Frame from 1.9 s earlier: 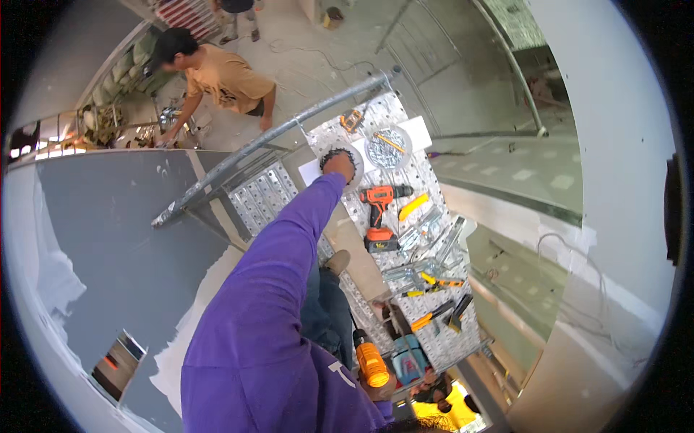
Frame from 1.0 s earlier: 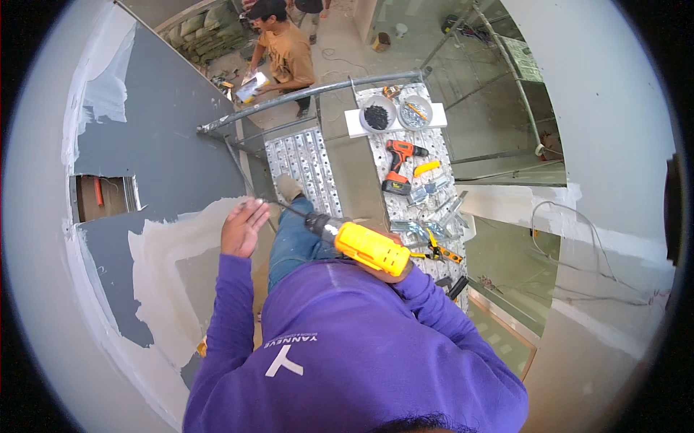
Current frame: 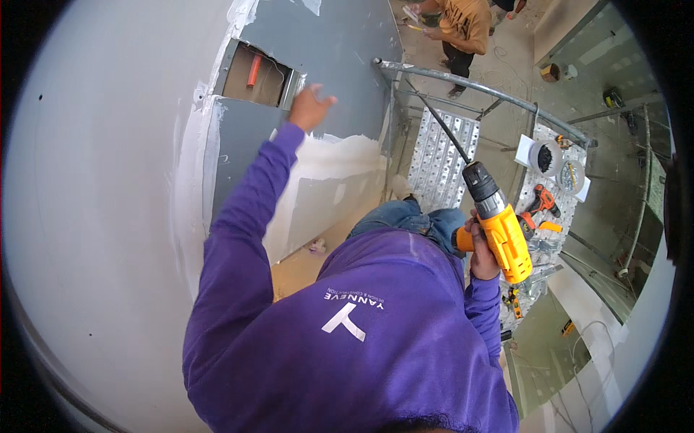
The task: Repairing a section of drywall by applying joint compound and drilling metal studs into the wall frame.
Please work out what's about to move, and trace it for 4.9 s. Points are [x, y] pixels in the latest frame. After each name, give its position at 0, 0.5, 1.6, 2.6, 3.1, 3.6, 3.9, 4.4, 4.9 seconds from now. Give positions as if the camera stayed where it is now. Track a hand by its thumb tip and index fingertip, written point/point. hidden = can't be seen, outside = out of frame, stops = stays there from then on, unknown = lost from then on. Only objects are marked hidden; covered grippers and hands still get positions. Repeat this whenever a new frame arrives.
yellow cordless drill: [502, 235] [418, 173] [367, 167] [357, 165] [355, 161] [356, 164] [355, 166] [355, 165] [369, 172]
black drywall screw: [410, 82] [331, 112] [300, 115] [302, 110] [304, 108] [303, 108] hidden hidden hidden
left hand: [333, 101]/[321, 89] [296, 83]/[282, 88] [299, 86]/[286, 90] [303, 87]/[292, 91] [305, 84]/[292, 94] [299, 87]/[287, 93] [299, 88]/[286, 93] [298, 90]/[286, 94] [302, 90]/[280, 90]
right hand: [472, 228]/[477, 213] [406, 185]/[405, 170] [361, 182]/[363, 163] [353, 172]/[353, 150] [355, 165]/[352, 144] [359, 158]/[352, 140] [360, 161]/[350, 140] [363, 155]/[350, 137] [378, 166]/[366, 146]

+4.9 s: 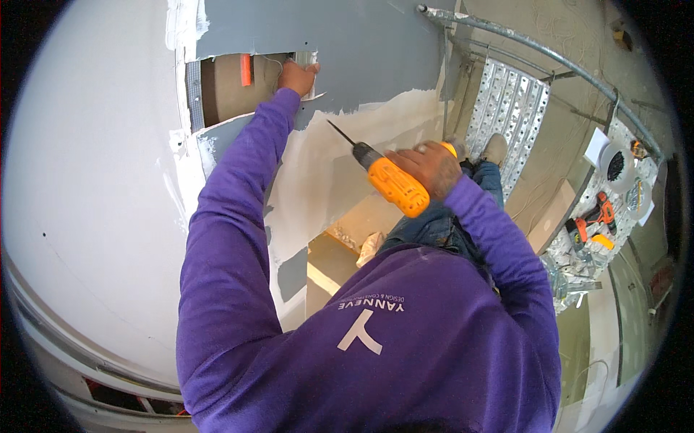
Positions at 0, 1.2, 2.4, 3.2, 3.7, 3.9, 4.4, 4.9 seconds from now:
yellow cordless drill: [395, 184] [529, 267] [507, 281] [346, 148] [345, 107] [355, 108] [368, 128] [357, 146]
left hand: [318, 67]/[295, 67] [301, 59]/[297, 58] [282, 49]/[289, 47] [219, 109]/[231, 86] [225, 93]/[233, 75] [220, 96]/[227, 83] [219, 113]/[224, 90] [214, 105]/[217, 84]
right hand: [407, 175]/[392, 153] [523, 263]/[541, 247] [495, 275]/[513, 266] [320, 167]/[320, 141] [318, 138]/[316, 115] [325, 138]/[324, 116] [345, 144]/[327, 109] [340, 151]/[315, 124]

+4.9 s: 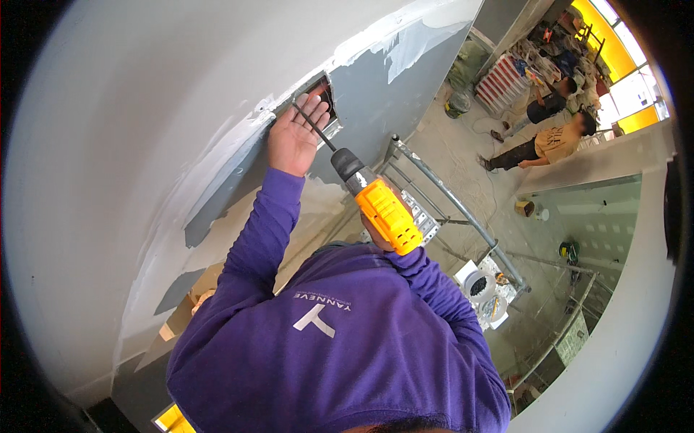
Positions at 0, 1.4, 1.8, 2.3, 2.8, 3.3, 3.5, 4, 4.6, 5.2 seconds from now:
yellow cordless drill: [385, 213] [402, 191] [412, 189] [385, 182] [398, 214] [467, 320] [488, 340] [533, 365] [503, 329] [495, 336]
left hand: [293, 108]/[307, 96] [310, 102]/[319, 96] [307, 105]/[314, 97] [295, 86]/[306, 86] [296, 69]/[302, 72] [282, 46]/[286, 45] [301, 45]/[305, 45] [329, 54]/[328, 53] [294, 67]/[295, 74] [401, 172]/[402, 172]
right hand: [364, 209]/[373, 188] [375, 193]/[388, 164] [381, 194]/[383, 181] [369, 197]/[389, 163] [379, 225]/[409, 198] [459, 317]/[483, 318] [482, 336]/[501, 342] [529, 362]/[539, 372] [494, 323]/[505, 322] [487, 331]/[495, 329]

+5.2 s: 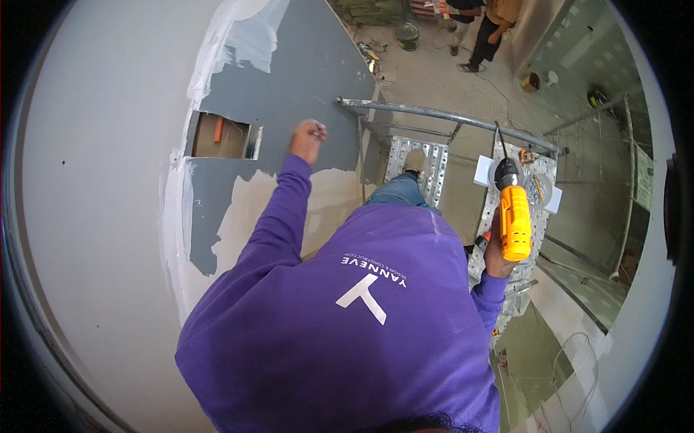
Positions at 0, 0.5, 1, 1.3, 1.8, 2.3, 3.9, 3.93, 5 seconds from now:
yellow cordless drill: [514, 220] [489, 275] [476, 303] [484, 293] [517, 278] [501, 284] [487, 281] stops
left hand: [314, 125]/[316, 124] [426, 171]/[426, 175] [416, 168]/[418, 160] [374, 167]/[370, 165] [340, 216]/[342, 211] [317, 208]/[318, 206] [319, 216]/[323, 210] [319, 215]/[323, 209] [348, 178]/[347, 181]
right hand: [498, 218]/[509, 210] [478, 275]/[496, 268] [462, 300]/[478, 304] [473, 293]/[476, 294] [510, 286]/[522, 290] [498, 301]/[508, 298] [483, 291]/[497, 283] [482, 292]/[497, 284] [465, 259]/[475, 258]

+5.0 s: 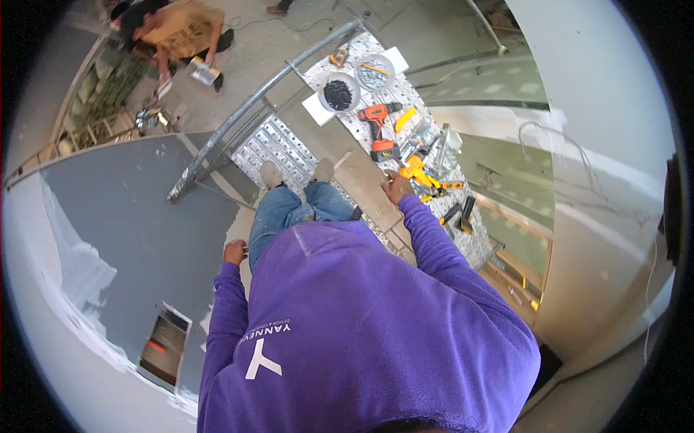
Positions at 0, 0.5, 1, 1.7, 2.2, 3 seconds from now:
yellow pencil: [375, 69] [375, 69] [373, 77] [387, 65] [392, 110] [361, 33]
white drywall piece: hidden hidden hidden outside outside [347, 10]
left hand: [244, 242]/[246, 244] [231, 211]/[230, 216] [265, 239]/[264, 245] [281, 251]/[278, 259] [290, 253]/[291, 256] [288, 287]/[292, 287]
right hand: [382, 187]/[388, 174] [369, 149]/[372, 141] [397, 78]/[394, 68] [390, 75]/[397, 73] [386, 119]/[389, 111] [354, 37]/[361, 49]

